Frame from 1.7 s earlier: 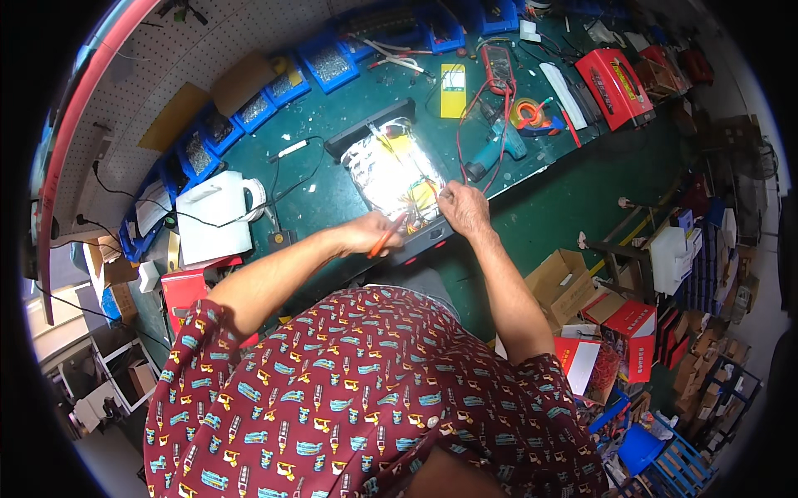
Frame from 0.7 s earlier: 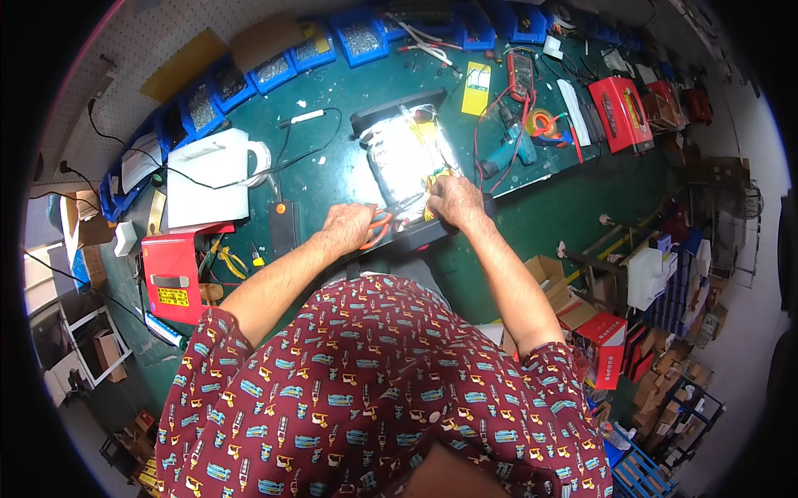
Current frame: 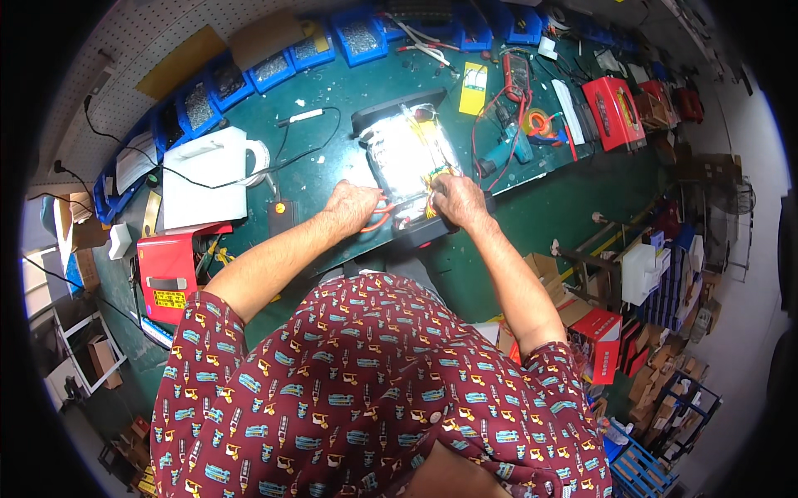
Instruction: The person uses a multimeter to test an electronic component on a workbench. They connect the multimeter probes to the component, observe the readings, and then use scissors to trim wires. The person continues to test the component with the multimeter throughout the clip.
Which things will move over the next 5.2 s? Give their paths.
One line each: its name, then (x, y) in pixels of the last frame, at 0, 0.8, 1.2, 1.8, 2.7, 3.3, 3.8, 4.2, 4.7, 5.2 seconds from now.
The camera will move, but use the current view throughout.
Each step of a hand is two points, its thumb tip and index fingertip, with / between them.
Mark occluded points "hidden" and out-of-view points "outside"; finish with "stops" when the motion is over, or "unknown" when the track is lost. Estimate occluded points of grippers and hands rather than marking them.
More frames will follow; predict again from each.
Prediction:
orange-handled scissors: (384, 209) (390, 192) (393, 188) (388, 188) (392, 189) (392, 195) (396, 197) (395, 201) (393, 196) (394, 192)
left hand: (368, 208)/(370, 203) (385, 183)/(382, 169) (382, 175)/(383, 166) (378, 182)/(377, 170) (382, 184)/(381, 170) (381, 190)/(377, 178) (387, 185)/(383, 175) (381, 194)/(379, 182) (381, 188)/(380, 175) (384, 187)/(380, 174)
right hand: (437, 195)/(438, 190) (436, 196)/(438, 191) (447, 182)/(447, 178) (432, 187)/(435, 195) (438, 192)/(427, 185) (433, 195)/(433, 190) (434, 189)/(434, 186) (457, 187)/(458, 181) (450, 195)/(451, 188) (454, 193)/(456, 187)

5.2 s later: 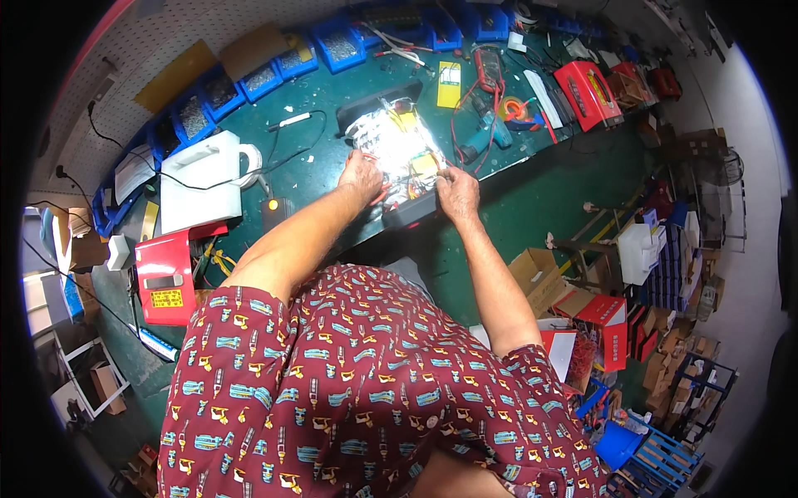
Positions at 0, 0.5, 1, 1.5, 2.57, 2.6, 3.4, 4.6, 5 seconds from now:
orange-handled scissors: (383, 186) (376, 185) (359, 199) (382, 213) (388, 212) (388, 212) (378, 205) (369, 214) (344, 199)
left hand: (373, 182)/(368, 170) (367, 192)/(362, 173) (343, 206)/(343, 197) (381, 218)/(369, 223) (395, 217)/(379, 229) (394, 217)/(379, 229) (396, 220)/(392, 227) (382, 224)/(385, 230) (359, 214)/(351, 214)
right hand: (440, 179)/(442, 174) (430, 180)/(432, 172) (417, 184)/(423, 182) (420, 183)/(426, 189) (421, 186)/(426, 190) (420, 187)/(425, 190) (422, 187)/(426, 189) (396, 198)/(365, 211) (433, 170)/(438, 167)

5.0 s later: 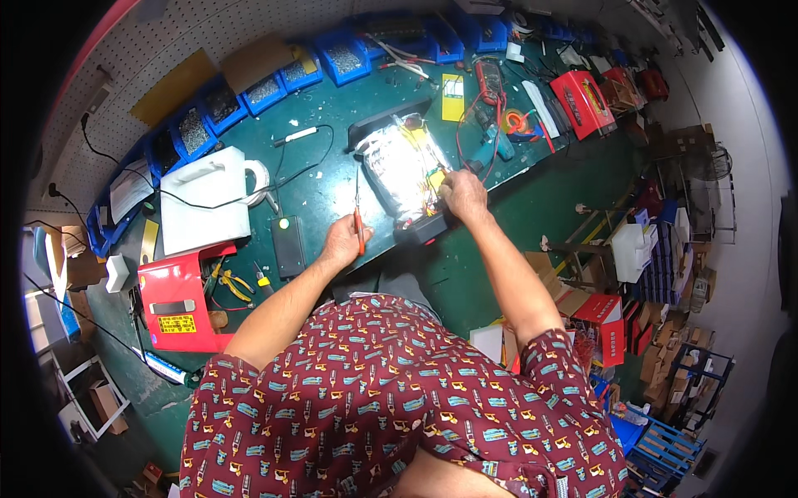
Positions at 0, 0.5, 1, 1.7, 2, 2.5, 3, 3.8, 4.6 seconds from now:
orange-handled scissors: (358, 219) (334, 216) stops
red multimeter probe: (499, 115) (499, 115) (499, 115) (498, 125) (497, 129) (496, 136) (510, 189) (486, 208) (438, 213)
black multimeter probe: hidden hidden hidden hidden hidden (499, 132) (515, 182) (495, 213) (452, 218)
yellow wire bundle with white connector: (430, 197) (426, 204) (430, 200) (430, 200) (430, 200) (430, 200) (430, 200) (408, 206) (429, 211)
left hand: (370, 232)/(361, 232) (335, 231)/(329, 219) (381, 204)/(372, 189) (375, 220)/(371, 215) (379, 241)/(375, 237) (413, 214)/(409, 208) (507, 205)/(500, 197) (407, 197)/(405, 198) (437, 229)/(420, 218)
right hand: (441, 186)/(445, 183) (428, 204)/(432, 205) (476, 182)/(478, 182) (484, 118)/(488, 112) (477, 108)/(470, 96) (492, 92)/(494, 91) (540, 149)/(533, 150) (518, 176)/(491, 189) (454, 217)/(446, 211)

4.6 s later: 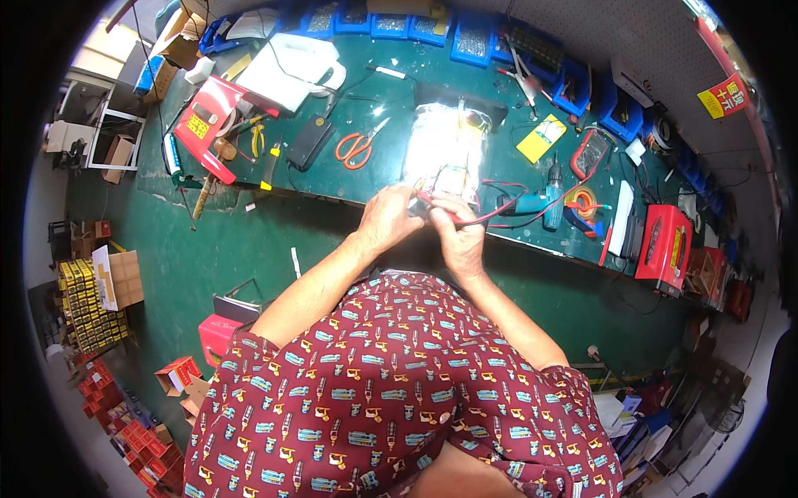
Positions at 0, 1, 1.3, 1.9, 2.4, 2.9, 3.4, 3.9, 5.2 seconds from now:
red multimeter probe: (436, 207) (462, 186) (453, 188) (448, 199) (445, 203) (443, 202) (437, 204) stops
black multimeter probe: (435, 213) (436, 195) (422, 204) (391, 227) (396, 226) (391, 213) (384, 225) (389, 223) (392, 224)
left hand: (420, 216)/(415, 196) (412, 208)/(421, 197) (408, 210)/(414, 202) (391, 228)/(397, 220) (402, 236)/(403, 222) (393, 224)/(383, 217) (396, 225)/(396, 214) (401, 224)/(398, 213) (403, 223)/(400, 212)
right hand: (437, 213)/(435, 203) (449, 187)/(453, 177) (432, 192)/(433, 185) (428, 204)/(430, 198) (425, 206)/(428, 199) (424, 206)/(423, 202) (419, 209)/(423, 202) stops

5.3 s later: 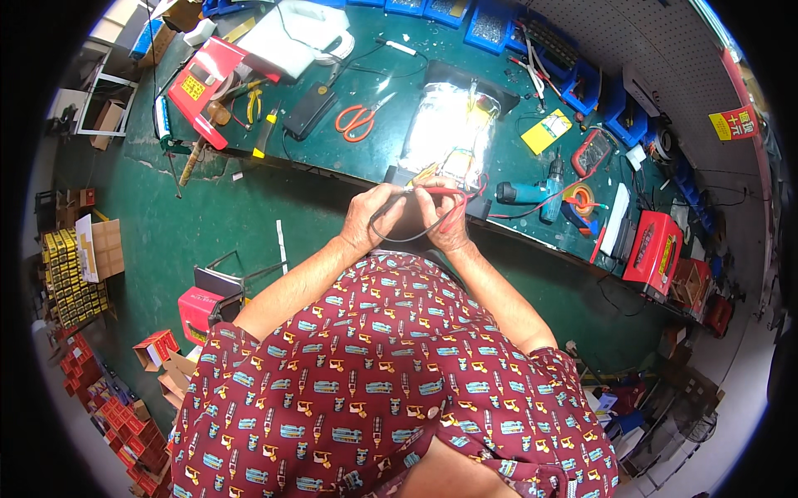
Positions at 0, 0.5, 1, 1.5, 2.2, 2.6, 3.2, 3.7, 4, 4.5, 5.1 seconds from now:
red multimeter probe: (440, 190) (417, 204) (411, 206) (412, 206) (437, 193) (436, 194) (433, 195) (419, 208) (419, 207) (436, 195) (437, 195)
right hand: (420, 192)/(424, 183) (404, 195)/(412, 190) (402, 194)/(410, 188) (404, 194)/(413, 187) (418, 195)/(423, 185) (418, 194)/(423, 184) (416, 195)/(421, 187) (407, 195)/(415, 186) (406, 197)/(416, 187) (415, 196)/(419, 188) (419, 194)/(424, 185)

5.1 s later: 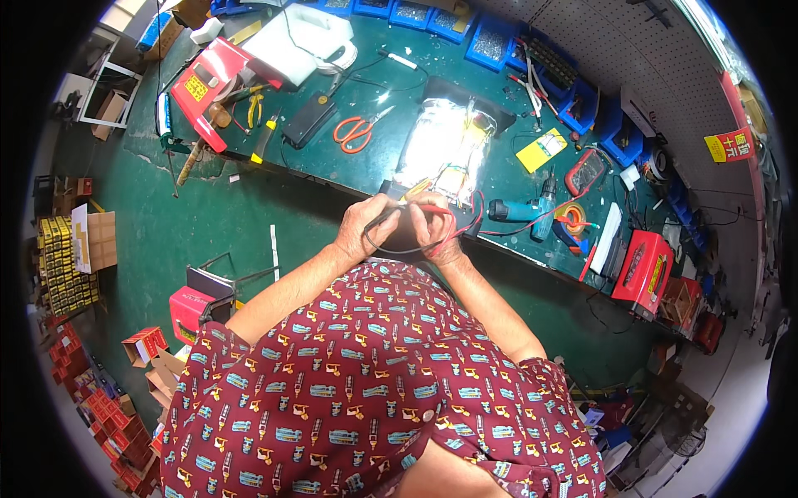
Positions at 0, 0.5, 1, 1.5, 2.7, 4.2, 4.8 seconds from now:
red multimeter probe: (431, 209) (429, 208) (411, 220) (409, 221) (410, 222) (443, 209) (439, 208)

